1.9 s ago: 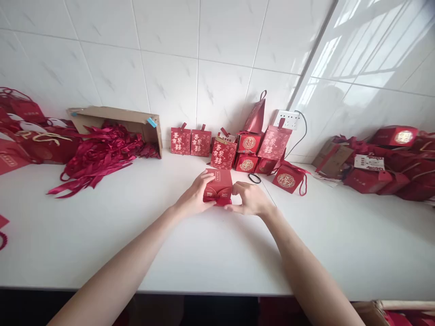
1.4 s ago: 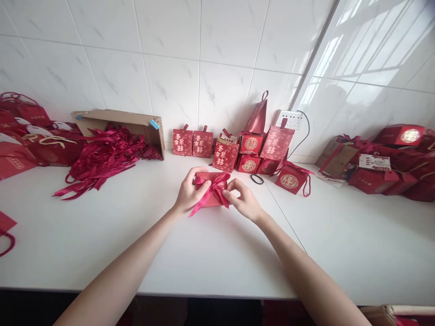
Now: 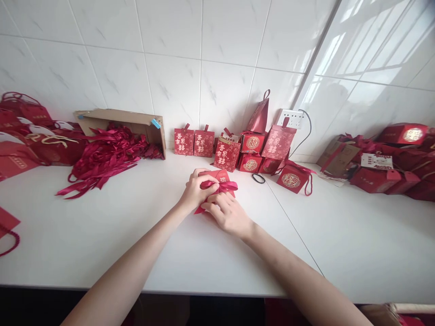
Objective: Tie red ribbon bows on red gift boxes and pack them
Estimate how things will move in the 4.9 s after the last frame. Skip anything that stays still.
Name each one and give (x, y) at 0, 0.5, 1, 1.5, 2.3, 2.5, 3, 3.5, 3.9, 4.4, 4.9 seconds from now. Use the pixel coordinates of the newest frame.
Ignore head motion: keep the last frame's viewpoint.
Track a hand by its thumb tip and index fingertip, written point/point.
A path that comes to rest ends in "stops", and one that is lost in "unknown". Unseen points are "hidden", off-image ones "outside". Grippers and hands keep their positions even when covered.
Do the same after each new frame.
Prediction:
left hand: (216, 184)/(217, 184) (217, 185)/(218, 185) (217, 185)/(218, 184) (217, 184)/(218, 184) (217, 185)/(217, 185) (218, 186)/(218, 186) (221, 190)/(221, 188) (218, 184)/(214, 172) (210, 178)/(207, 182) (211, 179)/(211, 178) (213, 179)/(207, 185)
right hand: (205, 211)/(204, 208) (205, 211)/(202, 215) (205, 217)/(203, 221) (231, 183)/(236, 198) (236, 211)/(241, 215) (238, 214)/(243, 217) (238, 174)/(242, 193) (231, 182)/(237, 190) (232, 180)/(236, 189) stops

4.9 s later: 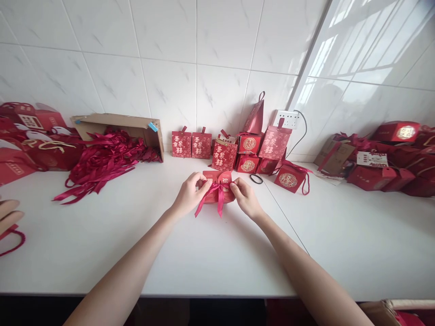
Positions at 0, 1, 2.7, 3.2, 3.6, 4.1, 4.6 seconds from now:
red satin ribbon: (220, 187) (218, 187) (222, 179) (222, 180) (220, 178) (221, 177) (219, 171)
left hand: (210, 181)/(205, 187) (204, 181)/(201, 181) (210, 185)/(211, 174) (211, 194)/(210, 179) (212, 183)/(212, 194) (208, 180)/(206, 192) (201, 124)/(207, 126)
right hand: (231, 182)/(234, 191) (232, 181)/(235, 190) (225, 187)/(231, 175) (225, 188)/(232, 181) (227, 184)/(237, 190) (236, 175)/(236, 184) (252, 128)/(245, 132)

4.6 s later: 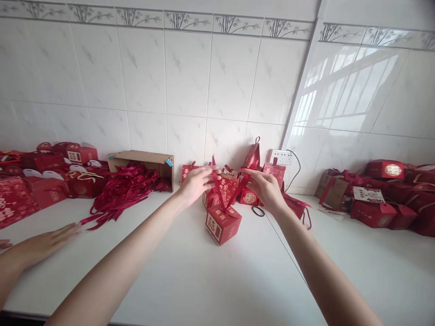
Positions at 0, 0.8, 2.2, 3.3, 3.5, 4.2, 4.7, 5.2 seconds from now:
red gift box with gold characters: (224, 224) (227, 258) (228, 271) (229, 271) (229, 273) stops
red satin ribbon: (225, 204) (229, 238) (229, 254) (228, 257) (229, 256) (222, 246) stops
left hand: (213, 169)/(217, 169) (201, 194)/(202, 188) (207, 263)/(196, 260) (213, 260)/(199, 265) (215, 256)/(204, 265) (211, 253)/(213, 248) (225, 243)/(229, 248) (228, 233)/(226, 232)
right hand: (250, 171)/(245, 173) (284, 196)/(277, 191) (251, 251)/(261, 269) (249, 265)/(257, 272) (250, 255)/(254, 264) (229, 245)/(222, 248) (229, 246)/(226, 239) (228, 248)/(236, 240)

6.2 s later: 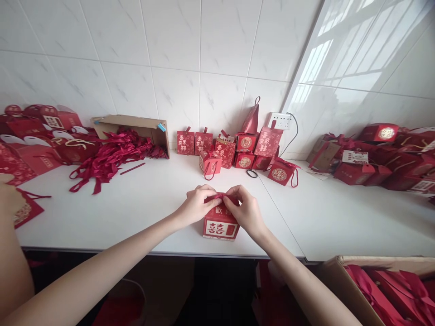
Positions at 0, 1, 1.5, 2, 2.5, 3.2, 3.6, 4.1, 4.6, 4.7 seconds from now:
red gift box with gold characters: (222, 219) (220, 222) (219, 223) (218, 220) (219, 221) (224, 226) stops
red satin ribbon: (222, 197) (225, 201) (224, 200) (225, 202) (221, 207) (227, 211) (226, 211) (227, 212) (223, 210) (223, 210)
left hand: (221, 199)/(220, 204) (224, 195)/(223, 205) (223, 193)/(222, 204) (218, 196)/(212, 205) (214, 203)/(209, 206) (216, 215)/(209, 215) (216, 215)/(210, 216) (219, 211)/(216, 212) (220, 206)/(213, 214) (220, 208)/(213, 214)
right hand: (225, 197)/(227, 198) (228, 204)/(227, 206) (229, 203)/(227, 208) (240, 203)/(238, 211) (228, 208)/(240, 218) (227, 196)/(233, 201) (222, 199)/(220, 191) (236, 199)/(239, 203) (227, 216)/(232, 225) (228, 216)/(232, 225)

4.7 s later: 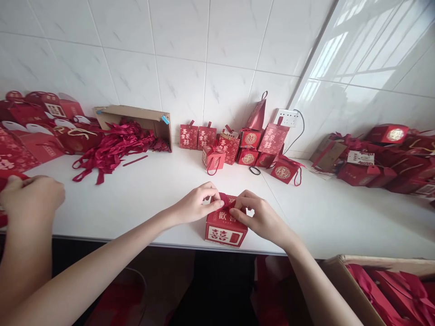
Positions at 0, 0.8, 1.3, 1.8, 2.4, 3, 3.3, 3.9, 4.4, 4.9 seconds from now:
red satin ribbon: (227, 205) (230, 207) (230, 206) (230, 206) (225, 207) (231, 208) stops
left hand: (224, 202)/(216, 209) (228, 204)/(224, 208) (225, 206)/(212, 209) (223, 206)/(212, 210) (222, 206)/(215, 210) (221, 205)/(216, 207) (221, 207)/(221, 207) (223, 208)/(221, 208) (227, 205)/(226, 207) (227, 206)/(230, 201)
right hand: (232, 211)/(235, 219) (233, 207)/(237, 212) (235, 206)/(242, 211) (240, 206)/(243, 207) (230, 208)/(227, 208) (219, 198)/(217, 198) (220, 202)/(214, 202) (217, 198)/(213, 200) (241, 194)/(244, 204) (244, 192)/(245, 192)

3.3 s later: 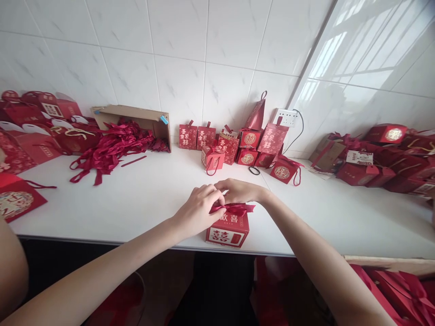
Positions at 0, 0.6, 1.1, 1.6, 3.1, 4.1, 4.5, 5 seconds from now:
left hand: (221, 208)/(221, 208) (223, 209)/(221, 209) (227, 206)/(226, 208) (227, 207)/(230, 201) (223, 202)/(212, 211) (226, 205)/(216, 214) (225, 210)/(212, 216) (225, 210)/(208, 214)
right hand: (219, 202)/(214, 203) (217, 199)/(213, 201) (241, 195)/(244, 205) (244, 193)/(245, 193) (245, 202)/(251, 215) (245, 215)/(255, 229) (252, 210)/(258, 222) (253, 214)/(260, 225)

